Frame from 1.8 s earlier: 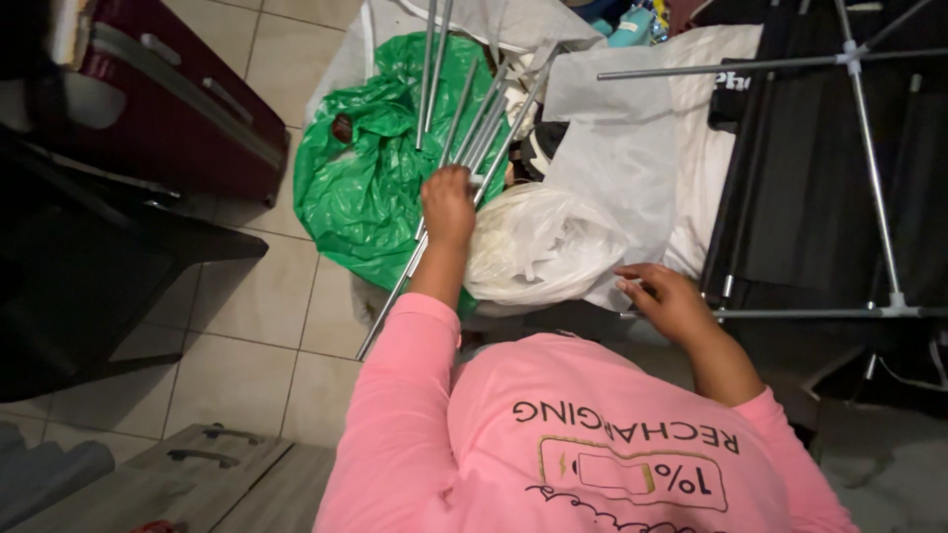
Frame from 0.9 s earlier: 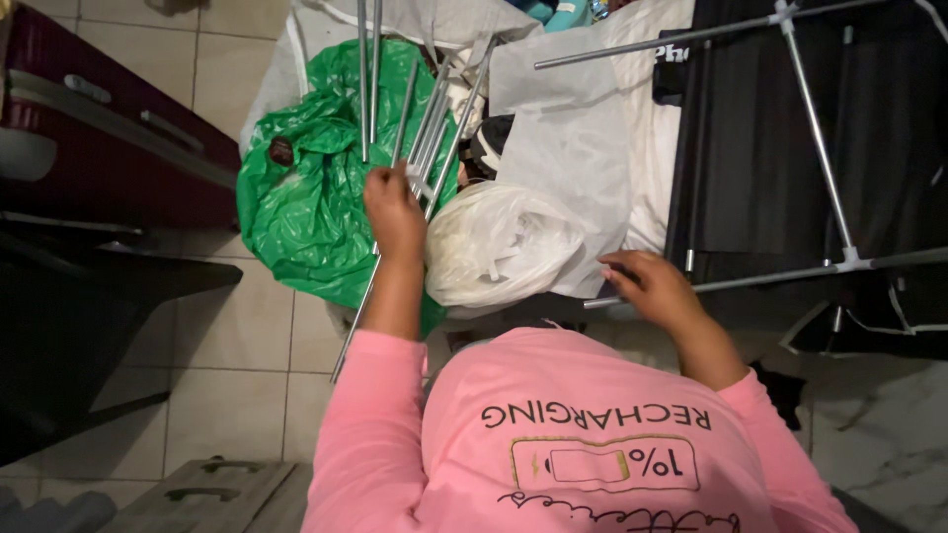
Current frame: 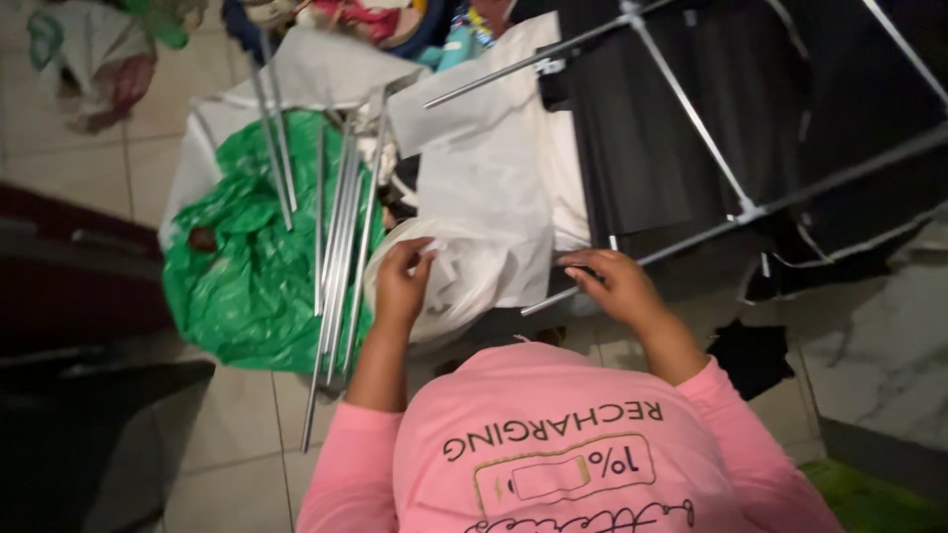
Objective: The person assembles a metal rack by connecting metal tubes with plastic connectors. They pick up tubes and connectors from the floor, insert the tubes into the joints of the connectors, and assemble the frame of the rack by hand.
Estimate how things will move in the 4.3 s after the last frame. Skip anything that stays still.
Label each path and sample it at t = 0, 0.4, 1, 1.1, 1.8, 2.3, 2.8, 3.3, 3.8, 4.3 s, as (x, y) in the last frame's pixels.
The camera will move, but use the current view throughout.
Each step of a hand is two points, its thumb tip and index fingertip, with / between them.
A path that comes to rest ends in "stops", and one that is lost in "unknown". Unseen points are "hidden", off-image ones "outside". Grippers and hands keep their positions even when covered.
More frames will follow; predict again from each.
white plastic connector: hidden hidden hidden hidden hidden hidden (422, 267) (452, 240) (551, 243) (685, 221)
left hand: (432, 255)/(429, 242) (434, 275)/(431, 259) (421, 286)/(426, 276) (415, 279)/(421, 275) (425, 283)/(427, 271) (442, 263)/(438, 251) (412, 249)/(421, 254) (441, 246)/(447, 231) (542, 261)/(542, 230) (677, 244)/(685, 189)
right hand: (569, 274)/(565, 261) (576, 272)/(571, 260) (571, 274)/(567, 264) (568, 277)/(565, 264) (572, 279)/(569, 267) (578, 280)/(576, 269) (582, 277)/(579, 266) (581, 280)/(578, 267) (614, 282)/(609, 256) (836, 242)/(832, 226)

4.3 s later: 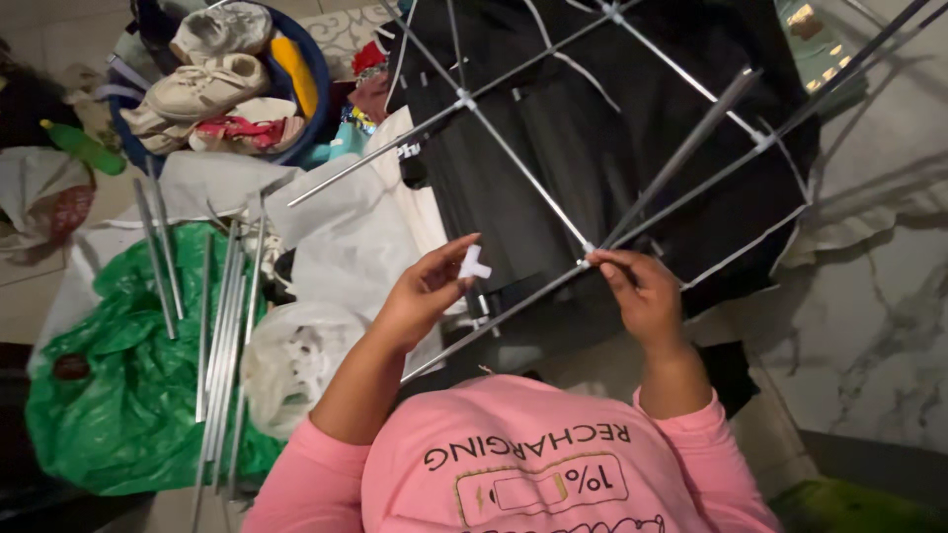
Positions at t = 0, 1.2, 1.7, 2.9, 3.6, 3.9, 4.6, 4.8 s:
white plastic connector: (474, 265) (449, 195) (424, 178) (453, 107) outside outside outside outside
left hand: (468, 287)/(470, 237) (462, 205)/(451, 161) (437, 185)/(437, 154) (457, 116)/(436, 96) outside outside outside outside
right hand: (605, 265)/(602, 251) (645, 285)/(628, 287) (621, 289)/(605, 286) outside outside outside outside outside

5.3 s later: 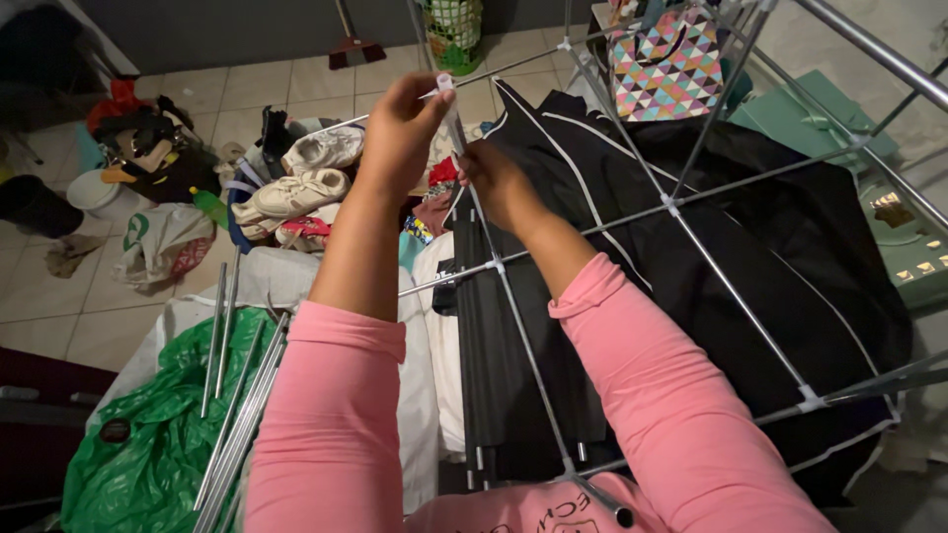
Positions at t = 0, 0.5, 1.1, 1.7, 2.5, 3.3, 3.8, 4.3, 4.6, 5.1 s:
white plastic connector: (444, 86) (450, 89) (445, 98) (447, 103) (434, 95) (417, 98) (437, 93) (439, 86) (443, 87) (440, 94)
left hand: (449, 96)/(444, 85) (452, 98)/(451, 92) (462, 112)/(449, 87) (455, 114)/(450, 92) (447, 93)/(437, 82) (436, 105)/(416, 86) (439, 118)/(434, 43) (442, 104)/(437, 77) (445, 107)/(443, 74) (433, 86)/(444, 96)

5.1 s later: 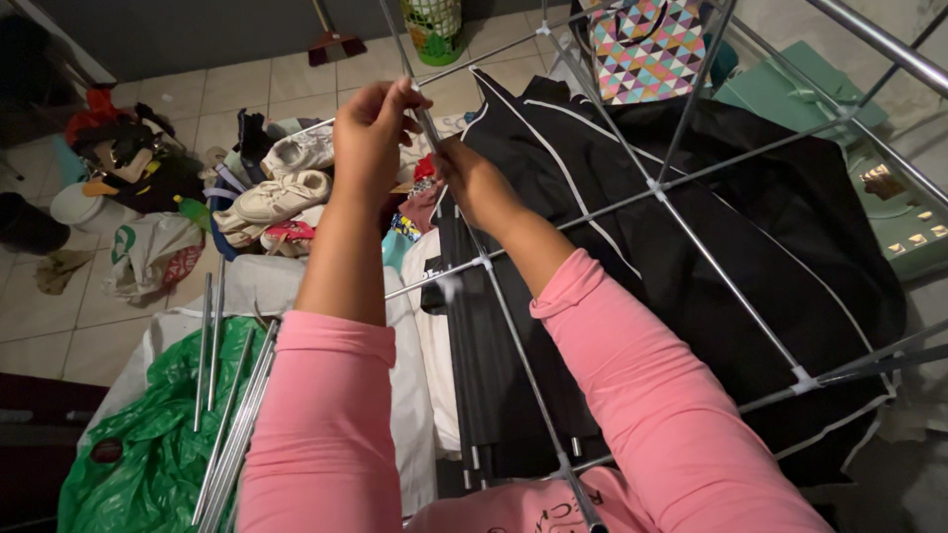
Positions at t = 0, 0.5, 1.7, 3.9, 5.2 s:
white plastic connector: (409, 89) hidden hidden hidden (271, 241)
left hand: (400, 81)/(415, 90) (409, 245)/(398, 239) (353, 380)/(333, 363) (317, 331)/(320, 330) (268, 251)/(268, 225)
right hand: (439, 162)/(439, 162) (445, 162)/(443, 162) (482, 212)/(487, 176) (578, 369)/(601, 380) (620, 329)/(617, 312)

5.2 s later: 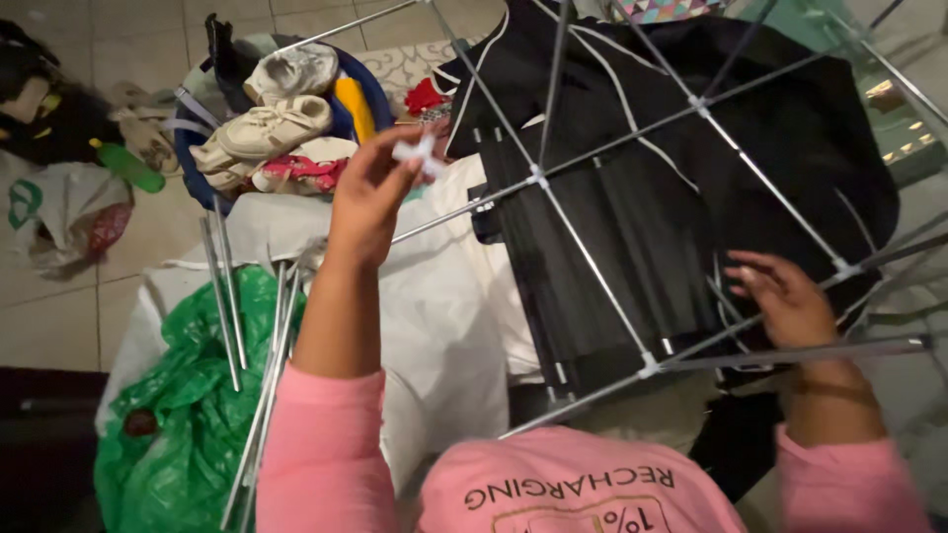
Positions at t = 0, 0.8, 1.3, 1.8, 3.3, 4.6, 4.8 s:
white plastic connector: (419, 154) (603, 25) (617, 0) outside (612, 1) (584, 20) (585, 16)
left hand: (417, 165)/(416, 135) (618, 38)/outside (603, 2)/outside (628, 14)/outside outside outside (596, 28)/outside
right hand: (747, 271)/(736, 255) (603, 31)/outside (597, 35)/(589, 31) (603, 43)/(595, 35) (601, 42)/(597, 44) stops

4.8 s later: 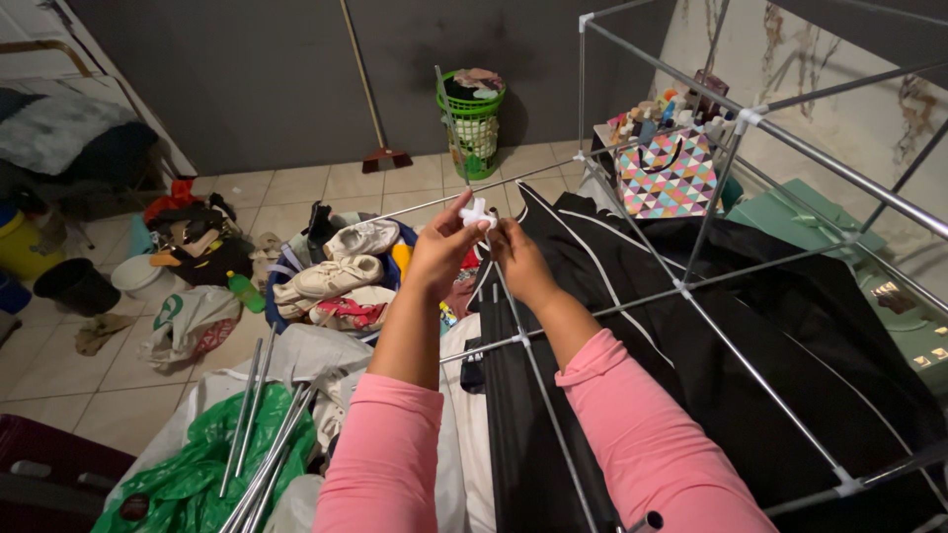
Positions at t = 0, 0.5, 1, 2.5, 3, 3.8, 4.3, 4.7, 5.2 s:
white plastic connector: (477, 216) (481, 212) (487, 207) (493, 212) (494, 209) (449, 226) (394, 418) (240, 514) hidden
left hand: (480, 225)/(472, 193) (480, 214)/(481, 184) (484, 205)/(496, 196) (495, 214)/(500, 206) (499, 215)/(499, 190) (463, 239)/(458, 229) (403, 424)/(393, 401) (253, 513)/(237, 497) outside
right hand: (494, 236)/(494, 233) (492, 233)/(496, 236) (493, 233)/(496, 235) (493, 239)/(489, 224) (492, 239)/(493, 221) (498, 238)/(495, 238) (501, 254)/(517, 227) (521, 321)/(517, 307) (511, 414)/(502, 390)

